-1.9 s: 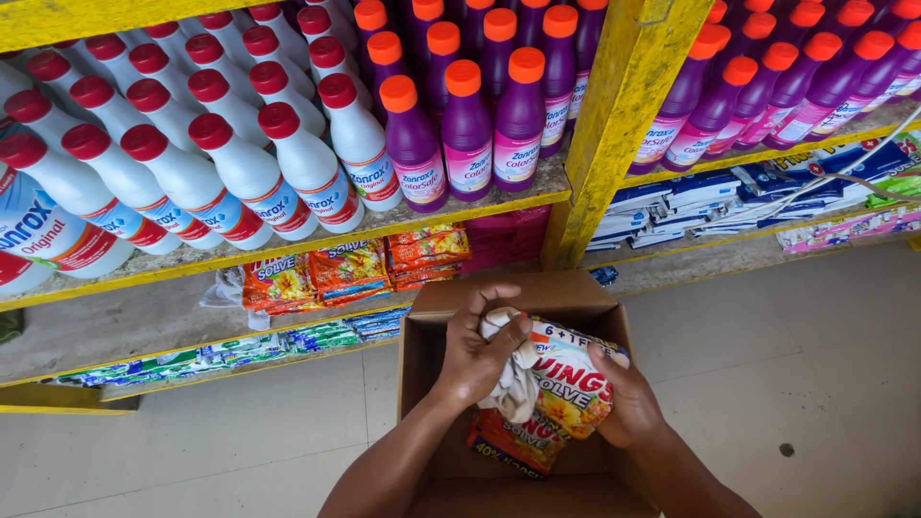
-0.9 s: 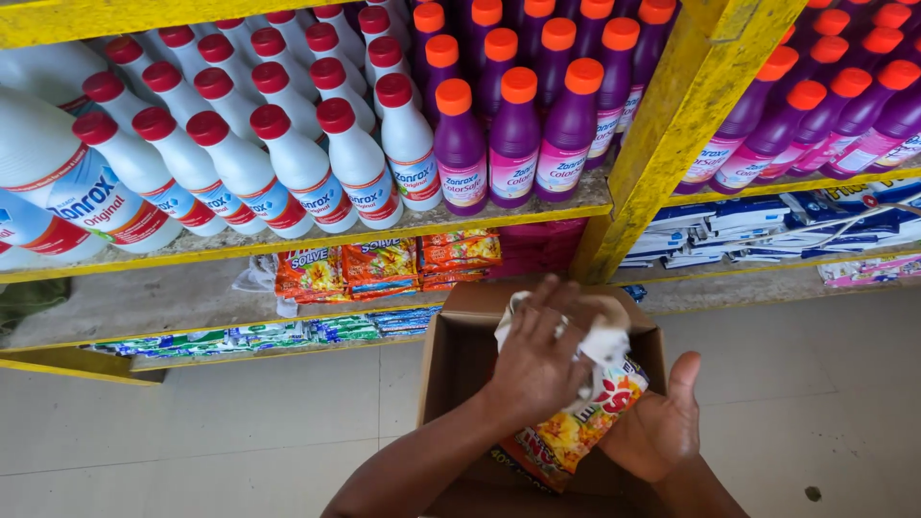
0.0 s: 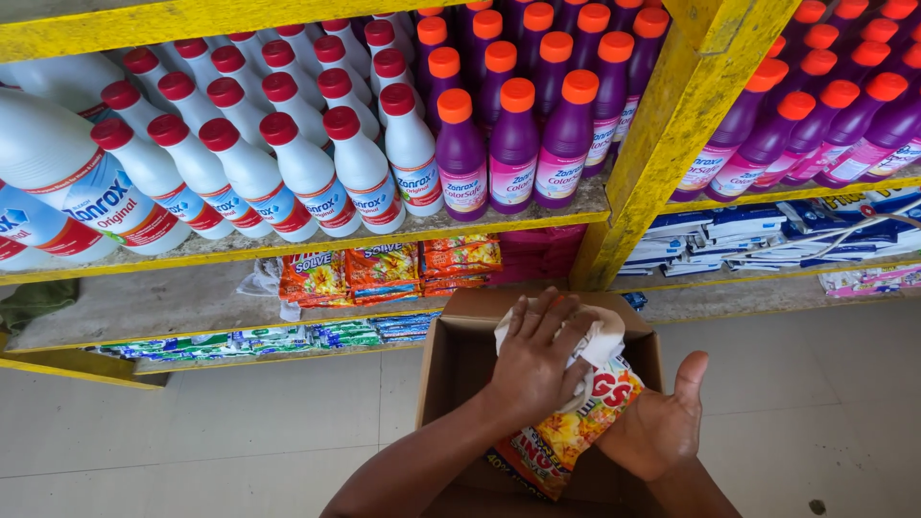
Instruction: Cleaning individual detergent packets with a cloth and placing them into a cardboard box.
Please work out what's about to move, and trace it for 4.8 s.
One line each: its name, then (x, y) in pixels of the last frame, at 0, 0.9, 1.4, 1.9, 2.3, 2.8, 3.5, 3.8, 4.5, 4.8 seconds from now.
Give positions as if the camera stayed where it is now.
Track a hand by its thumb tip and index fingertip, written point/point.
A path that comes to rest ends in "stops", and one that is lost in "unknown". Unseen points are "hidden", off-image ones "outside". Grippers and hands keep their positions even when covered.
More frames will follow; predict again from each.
white cloth: (576, 337) (555, 328) (543, 328) (547, 327) (530, 333) (537, 368) (538, 363) (539, 358) (530, 346) (527, 341)
strip of orange Wings Solve detergent packets: (578, 414) (575, 409) (578, 409) (578, 408) (579, 405) (583, 405) (593, 383) (591, 377) (596, 390) (594, 392)
left hand: (586, 362)/(590, 315) (601, 360)/(595, 338) (597, 358)/(588, 343) (605, 368)/(601, 353) (597, 369)/(595, 351) (560, 360)/(549, 291) (609, 396)/(623, 388) (616, 405)/(623, 388) (595, 372)/(600, 358) (597, 372)/(601, 355)
right hand: (709, 355)/(576, 341) (710, 358)/(571, 348) (717, 356)/(578, 340) (721, 357)/(581, 339) (714, 354)/(577, 339) (697, 363)/(585, 355) (627, 382)/(588, 367) (639, 356)/(587, 356) (650, 355)/(592, 337) (671, 353)/(594, 332)

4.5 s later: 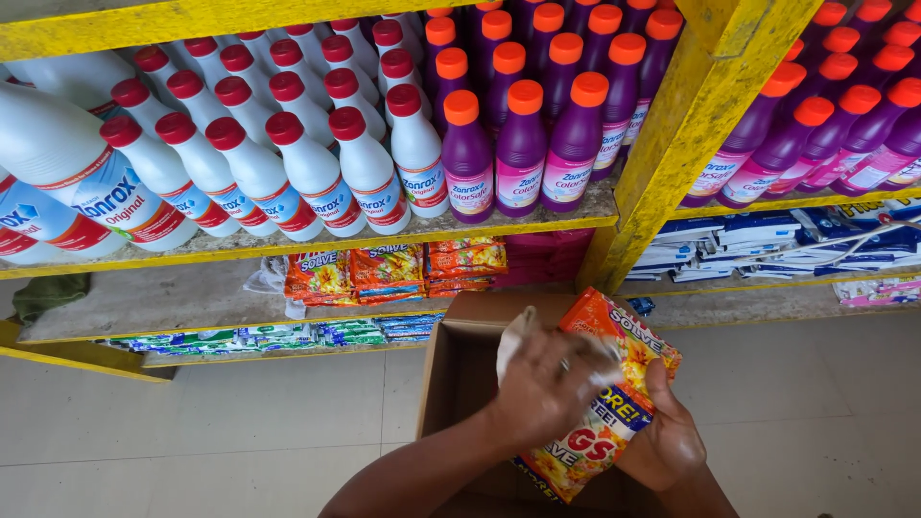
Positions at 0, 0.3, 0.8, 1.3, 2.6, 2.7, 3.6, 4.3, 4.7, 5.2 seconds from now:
white cloth: (538, 351) (536, 346) (538, 341) (534, 392) (514, 380) (520, 373) (534, 372) (536, 353) stops
strip of orange Wings Solve detergent packets: (604, 397) (602, 400) (598, 396) (616, 388) (586, 417) (586, 416) (598, 403) (591, 409) stops
left hand: (605, 380)/(610, 366) (606, 380)/(611, 363) (562, 359)/(570, 341) (553, 404)/(574, 355) (557, 394)/(548, 355) (589, 416)/(577, 368) (631, 426)/(639, 407) (600, 360)/(600, 346) (617, 402)/(627, 384) (606, 376)/(609, 359)
right hand: (661, 364)/(601, 344) (683, 363)/(604, 339) (716, 365)/(610, 340) (739, 366)/(624, 344) (660, 367)/(583, 363) (676, 366)/(574, 368) (704, 378)/(626, 366) (712, 373)/(599, 348) (709, 373)/(602, 352) (712, 370)/(591, 350)

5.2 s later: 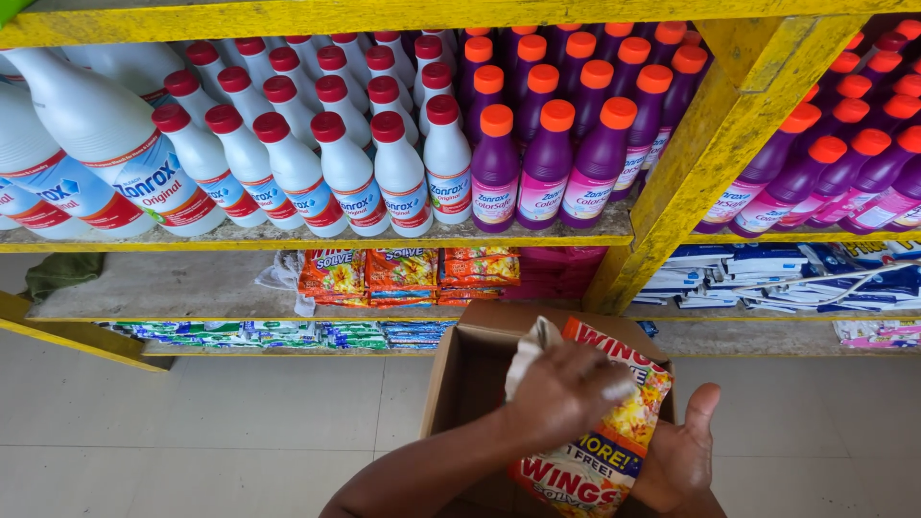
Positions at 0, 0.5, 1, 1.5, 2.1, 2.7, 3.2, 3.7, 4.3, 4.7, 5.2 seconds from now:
white cloth: (547, 363) (550, 363) (544, 368) (556, 357) (573, 398) (580, 396) (580, 401) stops
strip of orange Wings Solve detergent packets: (604, 426) (605, 426) (613, 419) (610, 414) (623, 415) (617, 421) stops
left hand: (620, 391)/(624, 375) (622, 391)/(625, 369) (623, 417)/(636, 388) (607, 385)/(608, 350) (600, 395)/(594, 347) (611, 390)/(604, 348) (612, 397)/(606, 351) stops
right hand: (725, 393)/(605, 365) (725, 393)/(609, 364) (737, 399)/(611, 371) (749, 405)/(618, 363) (649, 453)/(630, 435) outside outside/(592, 504) outside/(592, 500) outside/(599, 501) outside/(598, 498) outside/(599, 497)

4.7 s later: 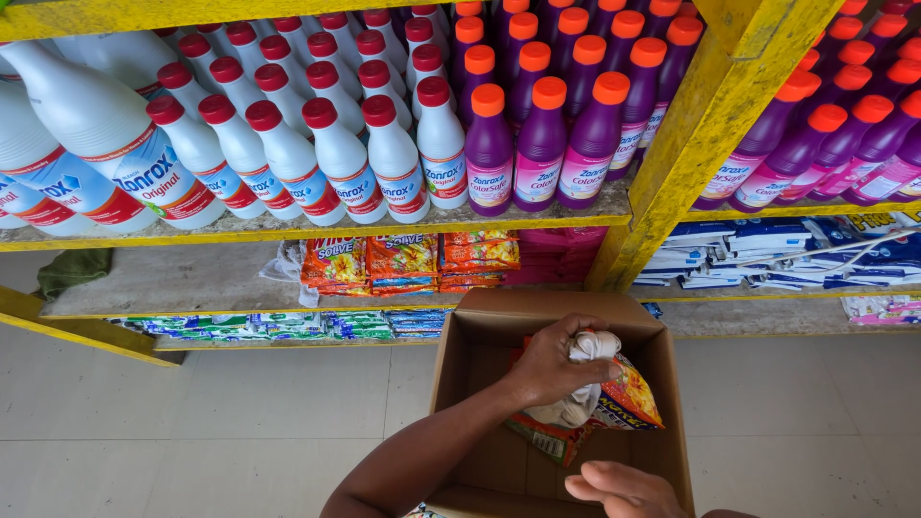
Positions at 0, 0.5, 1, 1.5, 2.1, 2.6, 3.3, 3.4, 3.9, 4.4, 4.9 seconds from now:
white cloth: (578, 380) (580, 381) (579, 381) (559, 375) (568, 392) (561, 382) (580, 354) (587, 371) (593, 370) (570, 369) (568, 351)
strip of orange Wings Solve detergent packets: (616, 403) (617, 401) (616, 401) (608, 391) (637, 395) (625, 379) (607, 437) (620, 428) (625, 435) (622, 430) (617, 428)
left hand: (611, 374)/(604, 331) (612, 375)/(604, 331) (610, 373)/(603, 331) (590, 362)/(584, 312) (601, 375)/(596, 325) (584, 355)/(576, 312) (600, 358)/(594, 329) (613, 381)/(614, 349) (638, 404)/(655, 371) (632, 406)/(649, 383) (624, 376)/(623, 363)
right hand: (610, 504)/(599, 475) (614, 500)/(600, 475) (611, 506)/(603, 481) (678, 458)/(682, 495) (603, 477)/(603, 470) (632, 425)/(654, 400) (649, 423)/(626, 413) (681, 403)/(637, 393) (759, 395)/(630, 377) (754, 391)/(626, 384) (763, 400)/(628, 386)

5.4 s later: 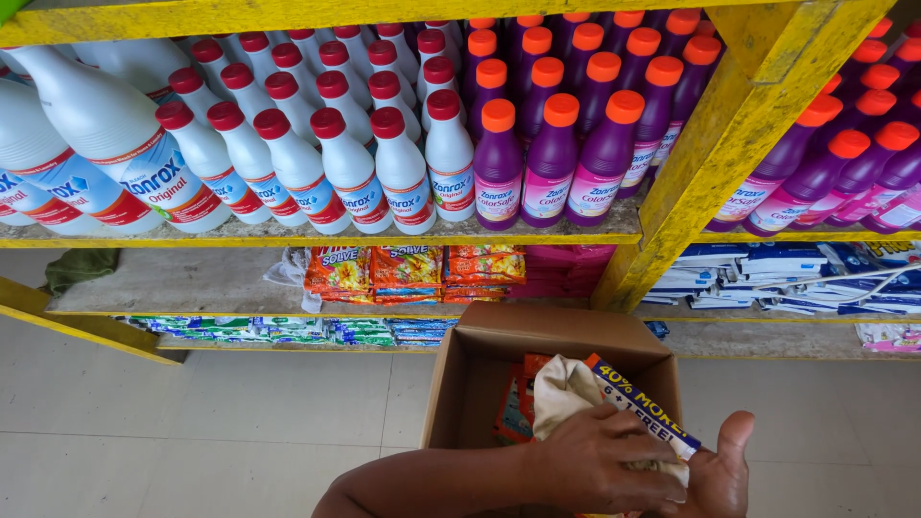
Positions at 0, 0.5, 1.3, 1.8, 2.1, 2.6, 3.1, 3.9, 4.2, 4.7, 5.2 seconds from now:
white cloth: (581, 409) (584, 390) (570, 368) (587, 422) (591, 416) (569, 383) (576, 396) (541, 426) (544, 424) (561, 406) (605, 381)
strip of orange Wings Solve detergent packets: (630, 423) (624, 453) (615, 443) (631, 424) (627, 414) (615, 468) (628, 447) (627, 459) (624, 446) (639, 424) (628, 445)
left hand: (663, 501)/(675, 489) (648, 439)/(654, 420) (617, 378)/(620, 364) (646, 513)/(676, 510) (654, 508)/(678, 488) (636, 416)/(641, 407) (655, 453)/(640, 432) (600, 384)/(609, 384) (593, 395)/(602, 378) (587, 378)/(573, 367) (638, 395)/(639, 349)
right hand: (760, 423)/(664, 430) (742, 410)/(629, 400) (744, 417)/(633, 407) (740, 420)/(641, 429) (741, 433)/(637, 432) (742, 446)/(620, 431) (741, 425)/(625, 414) (770, 504)/(641, 436) (761, 425)/(628, 411) (705, 409)/(649, 385) (774, 431)/(632, 398)

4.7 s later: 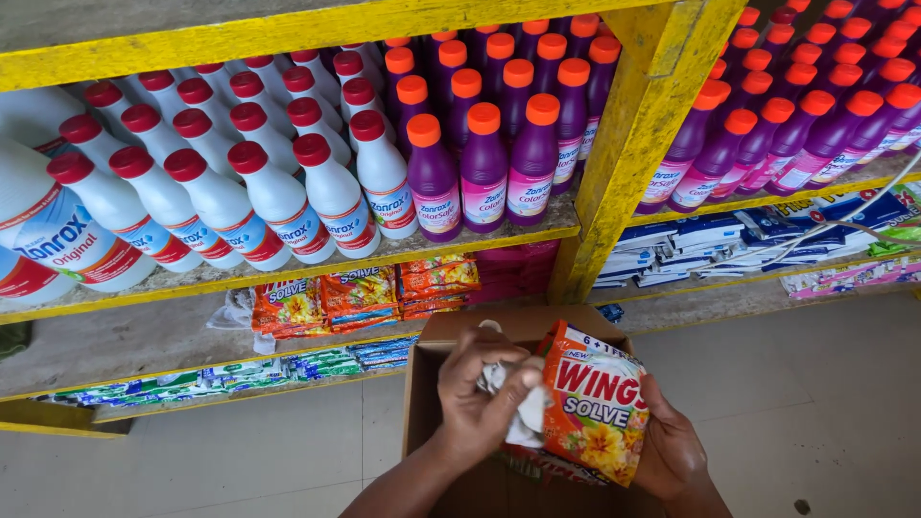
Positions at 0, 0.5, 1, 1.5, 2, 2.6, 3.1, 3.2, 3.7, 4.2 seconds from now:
white cloth: (515, 403) (559, 370) (562, 399) (546, 394) (552, 389) (542, 413) (529, 373) (533, 371) (536, 368) (541, 366)
strip of orange Wings Solve detergent packets: (593, 406) (588, 428) (584, 435) (579, 440) (587, 438) (582, 415) (569, 431) (570, 430) (572, 417) (575, 415)
left hand: (536, 372)/(522, 363) (590, 378)/(585, 335) (621, 434)/(630, 386) (552, 369)/(555, 341) (592, 424)/(585, 375) (611, 475)/(628, 460) (564, 365)/(554, 357) (562, 365)/(557, 352) (561, 356)/(553, 348) (572, 369)/(569, 354)
right hand: (653, 380)/(601, 367) (712, 389)/(586, 382) (717, 401)/(598, 382) (639, 403)/(581, 405) (637, 382)/(572, 390) (662, 389)/(582, 406) (626, 387)/(570, 390) (626, 384)/(569, 389) (620, 373)/(571, 379) (615, 360)/(574, 358)

